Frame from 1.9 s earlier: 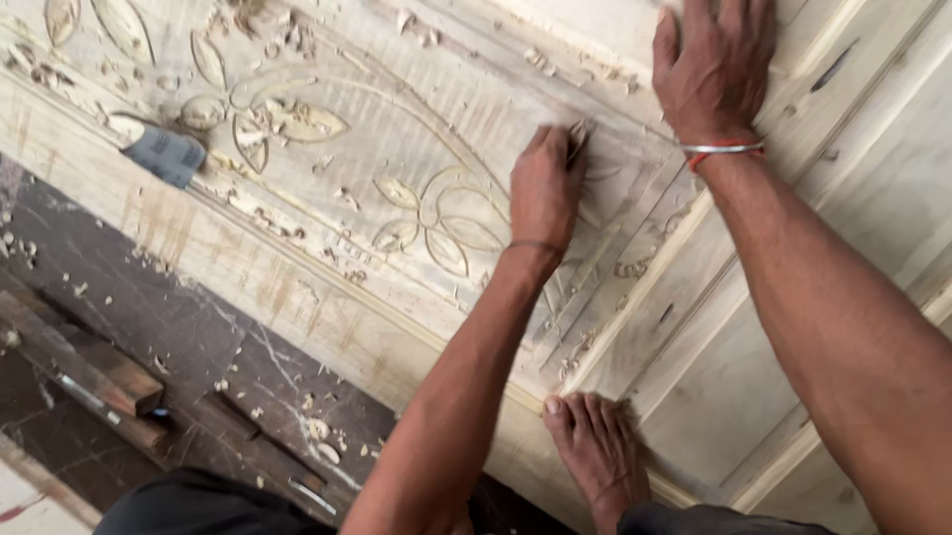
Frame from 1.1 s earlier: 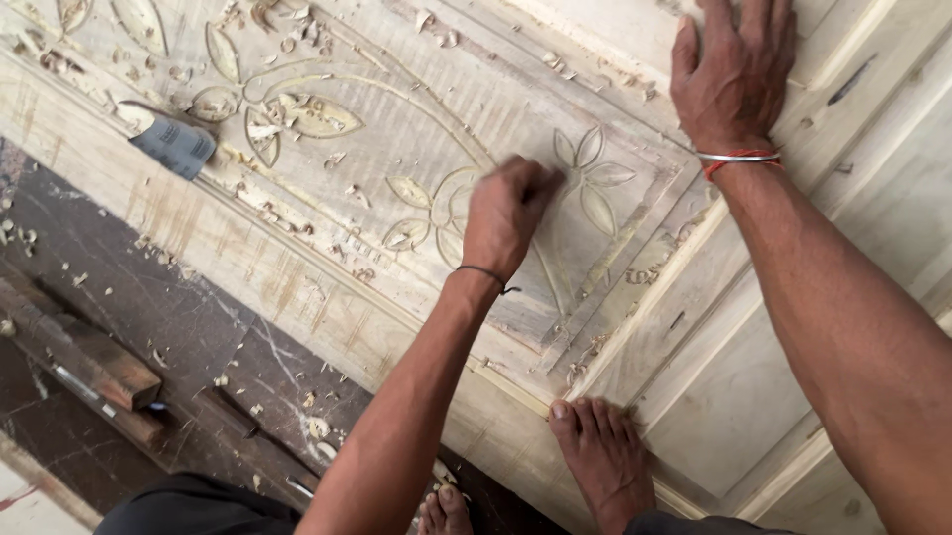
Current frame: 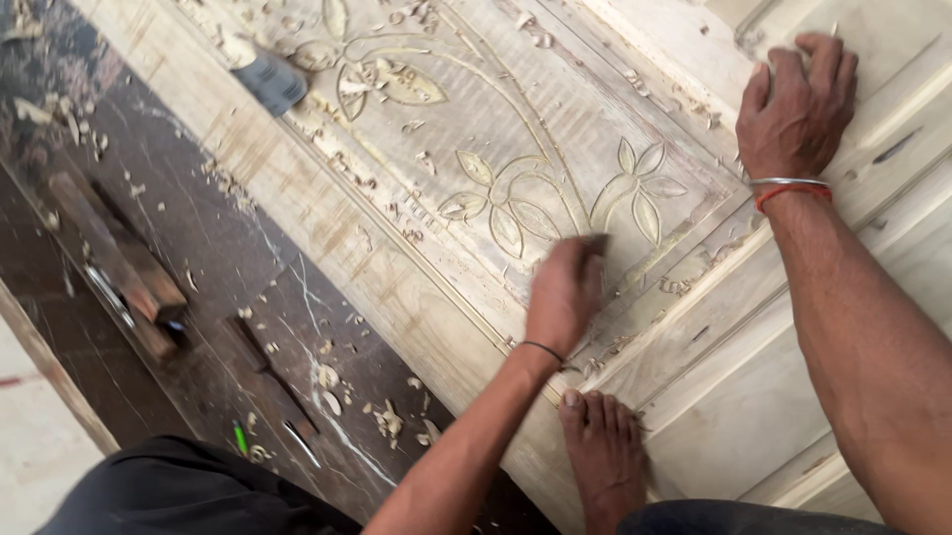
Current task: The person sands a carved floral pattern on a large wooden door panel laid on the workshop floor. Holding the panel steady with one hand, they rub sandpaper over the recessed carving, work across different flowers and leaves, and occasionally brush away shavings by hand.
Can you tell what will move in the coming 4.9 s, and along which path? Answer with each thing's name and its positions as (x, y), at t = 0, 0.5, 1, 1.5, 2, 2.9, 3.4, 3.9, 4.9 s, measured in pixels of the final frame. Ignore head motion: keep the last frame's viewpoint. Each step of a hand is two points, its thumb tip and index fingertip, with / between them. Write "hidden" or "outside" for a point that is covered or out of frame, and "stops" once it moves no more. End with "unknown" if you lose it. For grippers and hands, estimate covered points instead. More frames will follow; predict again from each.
small folded maroon sandpaper: (597, 244) (582, 254) (636, 269) (630, 244) (625, 238) (590, 176) (590, 172) (619, 213) (613, 219)
left hand: (593, 256)/(592, 240) (581, 257)/(578, 256) (611, 262)/(602, 260) (449, 161)/(426, 135) stops
right hand: (765, 82)/(770, 66) (586, 297)/(596, 259) (611, 269)/(617, 251) (610, 250)/(637, 248) (595, 214)/(624, 229) (574, 188)/(605, 187) (577, 185)/(604, 186) (597, 198)/(622, 209) (590, 199)/(612, 203)

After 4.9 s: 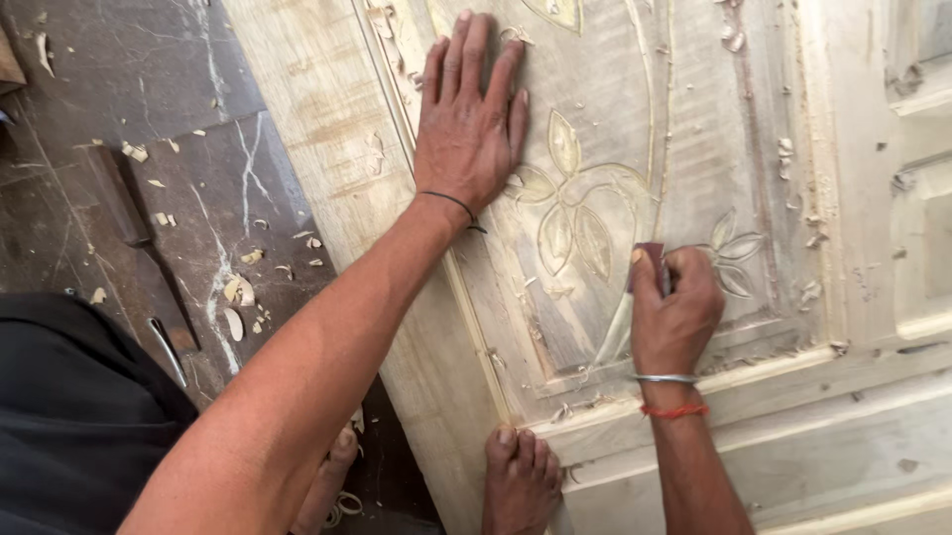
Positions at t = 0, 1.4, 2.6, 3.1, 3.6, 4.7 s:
small folded maroon sandpaper: (652, 265) (644, 266) (650, 220) (659, 222) (656, 235) (651, 290)
right hand: (640, 230)/(660, 247) (638, 254)/(647, 239) (645, 214)/(649, 195) (646, 225)/(654, 210) (648, 239)/(654, 220) (649, 275)/(655, 286)

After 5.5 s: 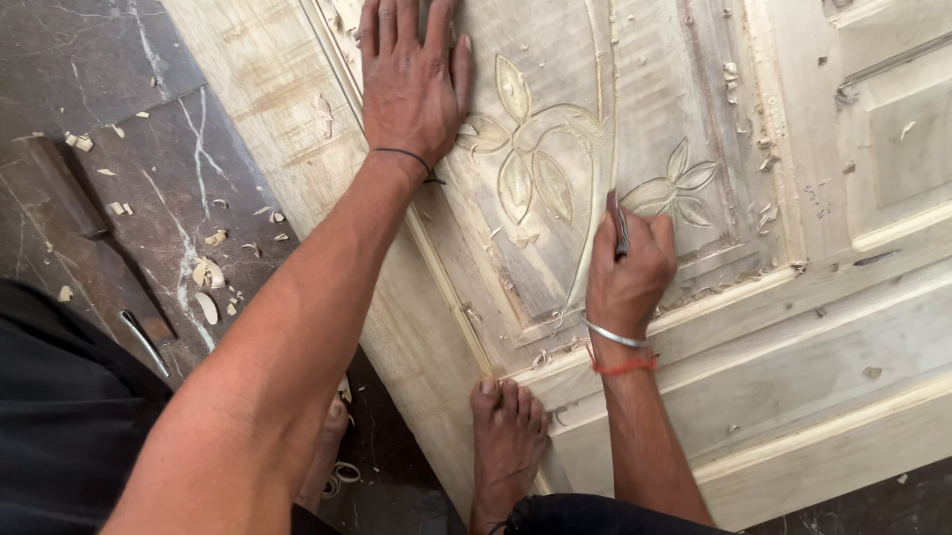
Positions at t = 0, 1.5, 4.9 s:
right hand: (603, 220)/(609, 219) (598, 225)/(600, 218) (623, 201)/(640, 218)

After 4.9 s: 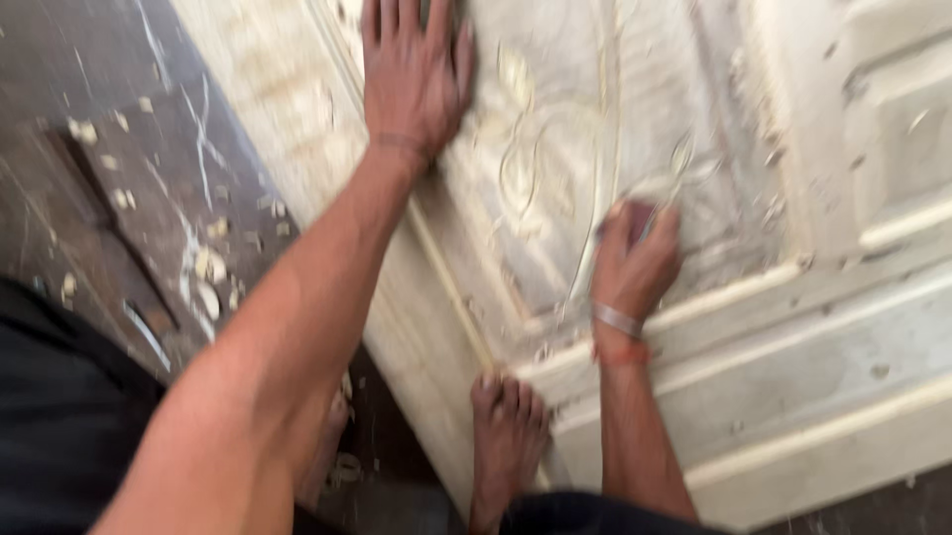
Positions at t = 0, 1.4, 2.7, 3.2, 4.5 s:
small folded maroon sandpaper: (632, 221) (638, 211) (669, 190) (666, 187) (657, 194)
right hand: (627, 194)/(646, 212) (628, 191)/(647, 202) (665, 184)/(659, 181) (678, 190)/(665, 180) (679, 195)/(660, 175)

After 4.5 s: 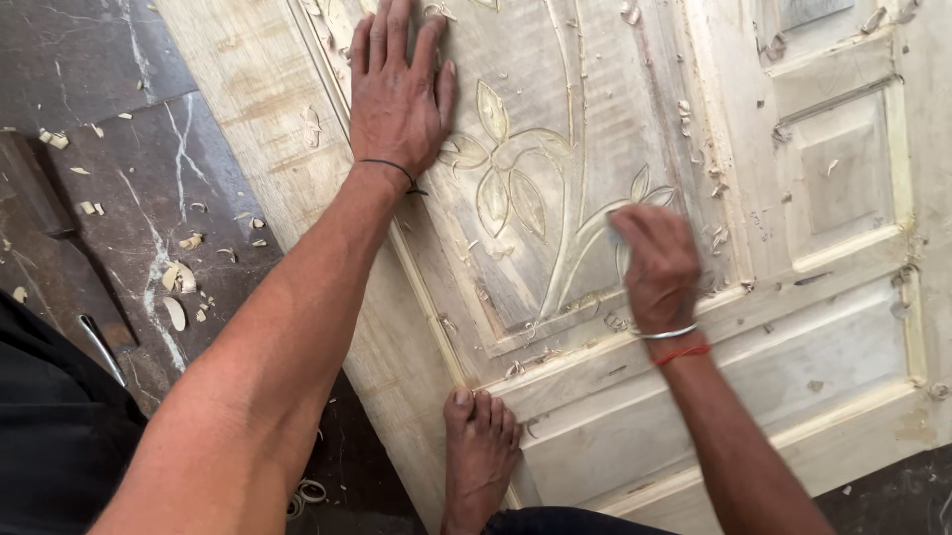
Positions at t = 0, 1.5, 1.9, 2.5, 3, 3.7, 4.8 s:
small folded maroon sandpaper: (616, 224) (649, 214) (652, 214) (648, 215) (656, 218) (641, 218) (736, 200)
right hand: (635, 226)/(619, 208) (665, 213)/(646, 201) (665, 207)/(646, 199) (675, 205)/(650, 200) (680, 205)/(653, 198) (667, 201)/(645, 198) (739, 197)/(749, 178)

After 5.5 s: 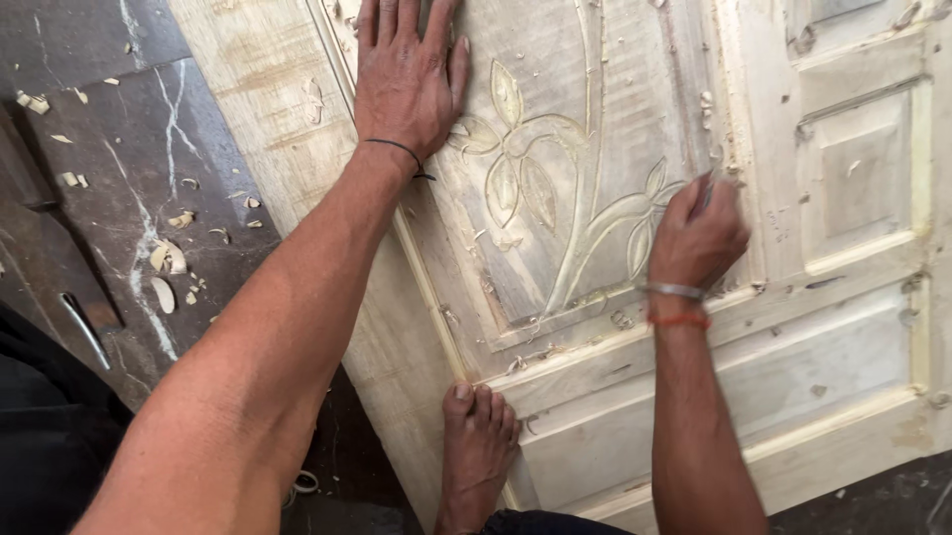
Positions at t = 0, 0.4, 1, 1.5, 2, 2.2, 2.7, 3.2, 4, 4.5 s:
small folded maroon sandpaper: (702, 193) (702, 197) (617, 258) (586, 228) (623, 186) (621, 186) (611, 190) (627, 183) (618, 193) (607, 196)
right hand: (688, 184)/(695, 199) (690, 183)/(695, 194) (623, 245)/(609, 261) (601, 274)/(620, 246) (730, 241)/(731, 234) (726, 244)/(729, 237) (721, 247)/(728, 237) stops

